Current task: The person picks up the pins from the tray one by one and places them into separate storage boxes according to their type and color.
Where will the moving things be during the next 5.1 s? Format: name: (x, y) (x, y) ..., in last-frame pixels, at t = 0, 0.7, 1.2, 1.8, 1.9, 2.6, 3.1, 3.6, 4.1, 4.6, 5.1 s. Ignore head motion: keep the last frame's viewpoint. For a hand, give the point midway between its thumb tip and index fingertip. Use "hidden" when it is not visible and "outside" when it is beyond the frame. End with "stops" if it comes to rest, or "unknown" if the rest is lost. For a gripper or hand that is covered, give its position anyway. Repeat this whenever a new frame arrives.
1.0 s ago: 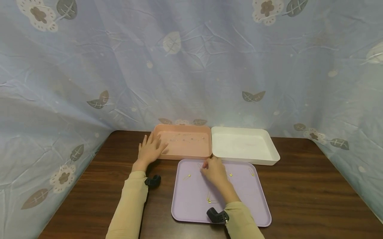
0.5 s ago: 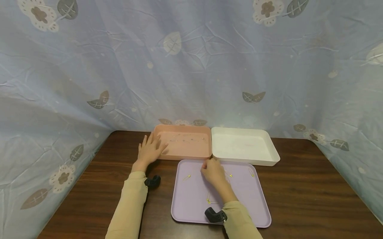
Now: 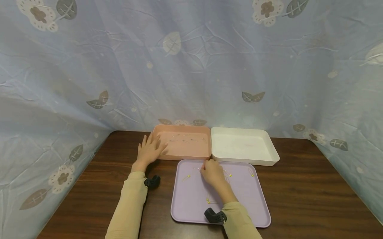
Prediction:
small silver safety pin: (197, 169) (198, 166) (196, 159) (189, 148) (188, 145) (181, 140) stops
right hand: (203, 171) (202, 166) (199, 158) (193, 148) (193, 147) (186, 140) (184, 139) (185, 138) (190, 136) (201, 133) (220, 130)

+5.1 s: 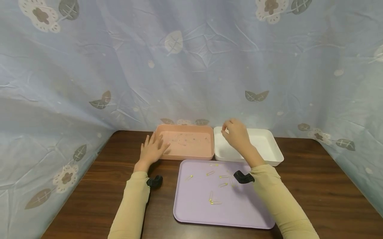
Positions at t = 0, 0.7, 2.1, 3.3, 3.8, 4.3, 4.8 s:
left hand: (166, 138) (165, 138) (166, 133) (181, 159) (186, 168) (187, 176) (186, 179)
right hand: (223, 130) (251, 132) (268, 144) (269, 147) unknown

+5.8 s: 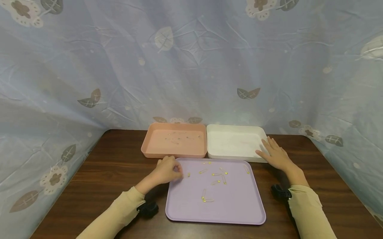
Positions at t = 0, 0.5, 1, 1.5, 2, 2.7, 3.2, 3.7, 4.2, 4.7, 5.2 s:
gold safety pin: (186, 175) (192, 165) (202, 151) (215, 139) (223, 129) hidden hidden hidden hidden (220, 134) (220, 134)
left hand: (181, 175) (189, 164) (199, 152) (210, 139) (218, 127) (223, 120) (222, 121) (222, 124) (222, 125) (218, 128) (209, 136)

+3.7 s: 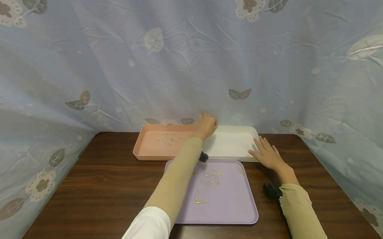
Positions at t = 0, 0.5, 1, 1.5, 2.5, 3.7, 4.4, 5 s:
gold safety pin: (196, 172) (196, 172) (196, 172) (196, 172) (196, 172) (196, 173) (199, 172) (202, 162)
left hand: (215, 124) (215, 126) (211, 129) (202, 137) (191, 160) (193, 174) (195, 172) (198, 162)

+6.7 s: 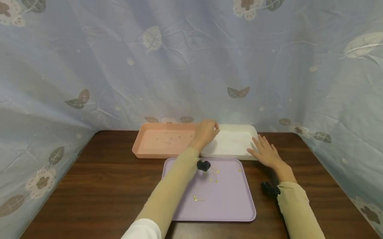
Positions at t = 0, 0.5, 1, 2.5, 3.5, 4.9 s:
gold safety pin: (221, 130) (221, 128) (220, 134) (213, 135) stops
left hand: (217, 129) (219, 126) (223, 126) (215, 126) (196, 146) (195, 162)

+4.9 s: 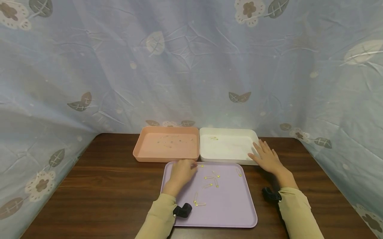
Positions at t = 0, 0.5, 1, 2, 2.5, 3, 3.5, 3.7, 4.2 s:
gold safety pin: (200, 166) (200, 169) (200, 171) (204, 164) (208, 153) (215, 141) (225, 137) (228, 134) (230, 132)
left hand: (196, 166) (196, 169) (195, 170) (199, 165) (203, 155) (210, 143) (221, 137) (223, 135) (225, 133)

